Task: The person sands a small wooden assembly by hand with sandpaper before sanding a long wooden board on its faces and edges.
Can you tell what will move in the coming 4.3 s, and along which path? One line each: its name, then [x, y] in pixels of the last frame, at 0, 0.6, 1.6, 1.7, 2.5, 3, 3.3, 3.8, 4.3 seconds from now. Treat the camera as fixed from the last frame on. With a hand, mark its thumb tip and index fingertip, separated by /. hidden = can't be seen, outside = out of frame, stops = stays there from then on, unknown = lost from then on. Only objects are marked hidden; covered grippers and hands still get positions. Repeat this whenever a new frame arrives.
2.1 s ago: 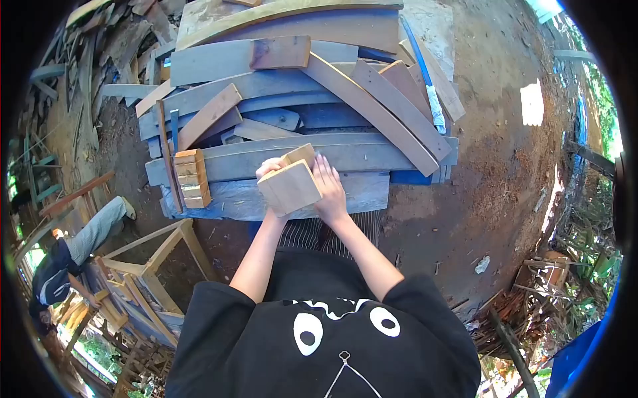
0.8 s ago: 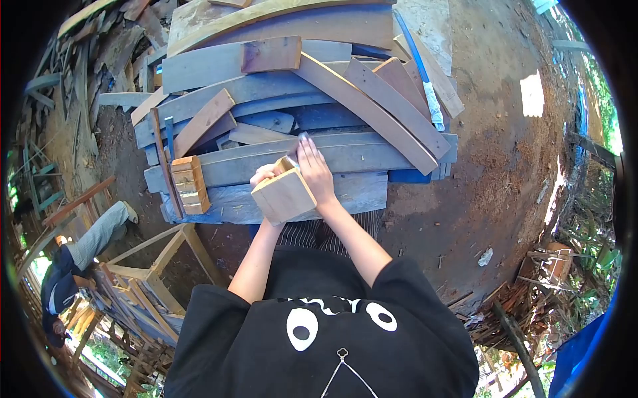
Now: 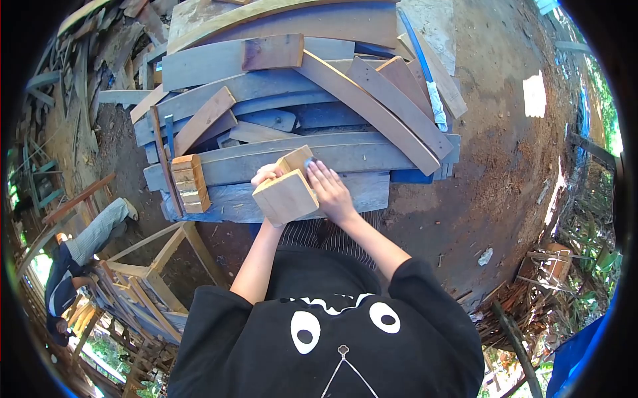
small U-shaped wooden assembly: [286, 190] [285, 194] [287, 188] [283, 182] [279, 181] [294, 193] [304, 193] [292, 208] [290, 203]
folded brown sandpaper: [310, 166] [297, 146] [322, 193] [342, 188] [365, 171] [350, 185] [335, 200] [312, 216] [300, 242]
left hand: [293, 181]/[273, 178] [294, 180]/[274, 177] [290, 184]/[274, 175] [287, 182]/[269, 169] [250, 161]/[267, 150] [273, 170]/[283, 177] [289, 180]/[309, 182] [261, 195]/[265, 182] [247, 184]/[253, 172]
right hand: [316, 184]/[310, 164] [304, 168]/[299, 149] [328, 206]/[324, 187] [342, 192]/[341, 178] [372, 174]/[365, 164] [350, 194]/[350, 165] [336, 208]/[335, 178] [314, 224]/[312, 196] [314, 239]/[300, 214]

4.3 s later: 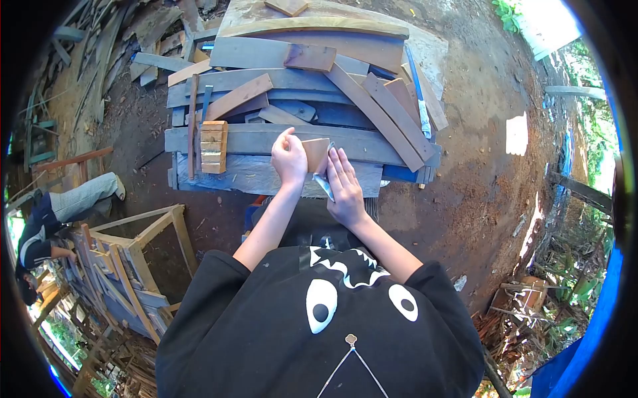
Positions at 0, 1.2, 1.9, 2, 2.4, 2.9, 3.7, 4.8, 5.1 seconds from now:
folded brown sandpaper: [323, 181] [317, 169] [339, 155] [341, 175] [341, 177] [346, 174] [340, 173] [336, 161] [332, 139]
left hand: [287, 134]/[290, 129] [290, 131]/[306, 139] stops
right hand: [332, 182]/[330, 154] [329, 171]/[324, 146] [337, 162]/[336, 141] [338, 176]/[337, 155] [341, 177]/[339, 158] [348, 176]/[344, 157] [336, 177]/[339, 155] [333, 172]/[337, 147] [331, 149]/[337, 124]

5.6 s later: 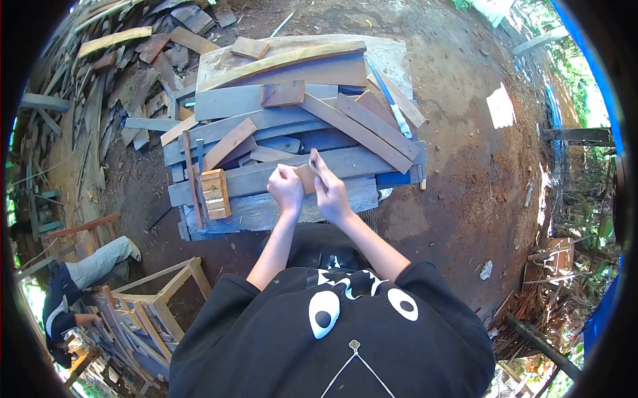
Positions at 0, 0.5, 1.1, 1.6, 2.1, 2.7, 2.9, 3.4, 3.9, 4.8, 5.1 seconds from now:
folded brown sandpaper: [316, 167] [326, 193] [320, 168] [325, 188] [327, 196] [309, 173] [311, 188] [304, 162] [316, 195] [326, 171] [320, 167]
right hand: [319, 185]/[318, 160] [327, 196]/[323, 172] [320, 176]/[317, 155] [325, 197]/[324, 172] [326, 200]/[323, 179] [316, 187]/[312, 159] [322, 192]/[314, 168] [317, 181]/[311, 155] [325, 199]/[317, 176] [327, 179]/[328, 156] [317, 181]/[322, 153]

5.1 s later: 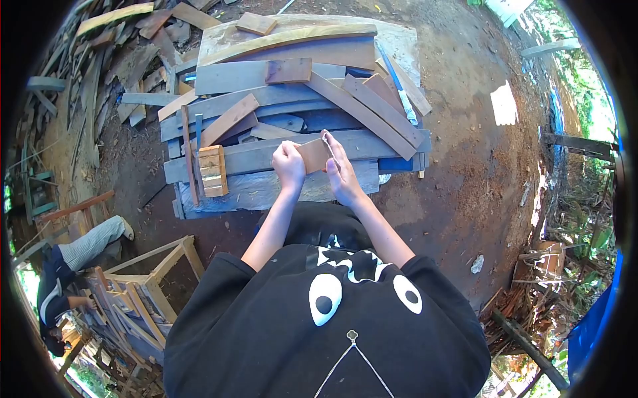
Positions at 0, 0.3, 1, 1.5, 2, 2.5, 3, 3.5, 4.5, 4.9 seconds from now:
folded brown sandpaper: [328, 146] [320, 146] [323, 169] [323, 177] [326, 178] [326, 177] [336, 186] [348, 156] [316, 132] [322, 143]
right hand: [325, 161]/[330, 133] [305, 151]/[321, 126] [317, 137]/[317, 156] [318, 136]/[315, 163] [322, 138]/[318, 165] [328, 136]/[325, 175] [337, 155]/[327, 183] [357, 148]/[350, 139] [322, 146]/[318, 125] [330, 161]/[324, 138]

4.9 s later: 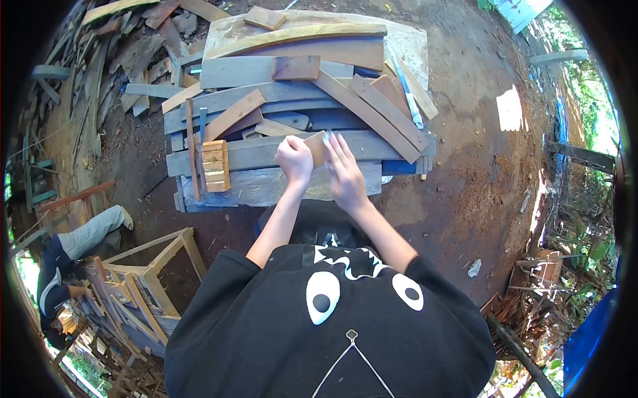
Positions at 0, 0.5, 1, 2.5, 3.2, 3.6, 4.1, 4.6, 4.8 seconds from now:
small U-shaped wooden assembly: [315, 149] [319, 149] [317, 152] [323, 133] [331, 131] [331, 122] [328, 113] [327, 115] [325, 120]
folded brown sandpaper: [328, 145] [340, 171] [369, 167] [347, 122] [360, 107] [328, 149] [320, 133] [344, 117] [359, 110]
left hand: [292, 137]/[300, 142] [292, 137]/[299, 143] [303, 142]/[301, 148] [280, 117]/[318, 124] [288, 114]/[325, 125] [282, 114]/[323, 125] [277, 111]/[320, 120] [285, 102]/[322, 104] [282, 106]/[321, 106]
right hand: [335, 164]/[330, 141] [344, 184]/[342, 160] [389, 163]/[378, 156] [347, 142]/[349, 111] [357, 141]/[356, 115] [339, 171]/[331, 144] [331, 166]/[323, 140] [346, 149]/[345, 116] [351, 143]/[349, 112]

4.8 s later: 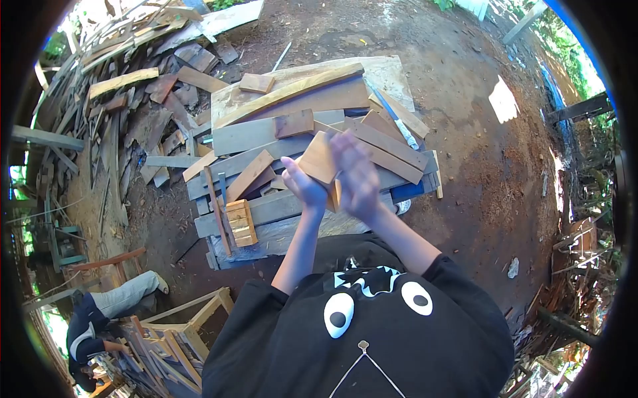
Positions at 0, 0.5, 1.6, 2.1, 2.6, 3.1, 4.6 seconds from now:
small U-shaped wooden assembly: [319, 163] [318, 158] [318, 169] [314, 171] [323, 176] [328, 183] [312, 183]
folded brown sandpaper: [338, 148] [325, 156] [344, 159] [330, 158] [380, 164] [364, 177] [327, 157]
left hand: [282, 160]/[314, 153] [280, 158]/[310, 149] [278, 160]/[306, 156] [271, 175]/[309, 162] [298, 175]/[312, 179] [313, 175]/[318, 185] [299, 168]/[306, 176]
right hand: [339, 176]/[330, 152] [339, 176]/[328, 153] [350, 179]/[338, 158] [338, 180]/[327, 158] [389, 163]/[380, 158] [373, 173]/[367, 166] [341, 182]/[327, 163]

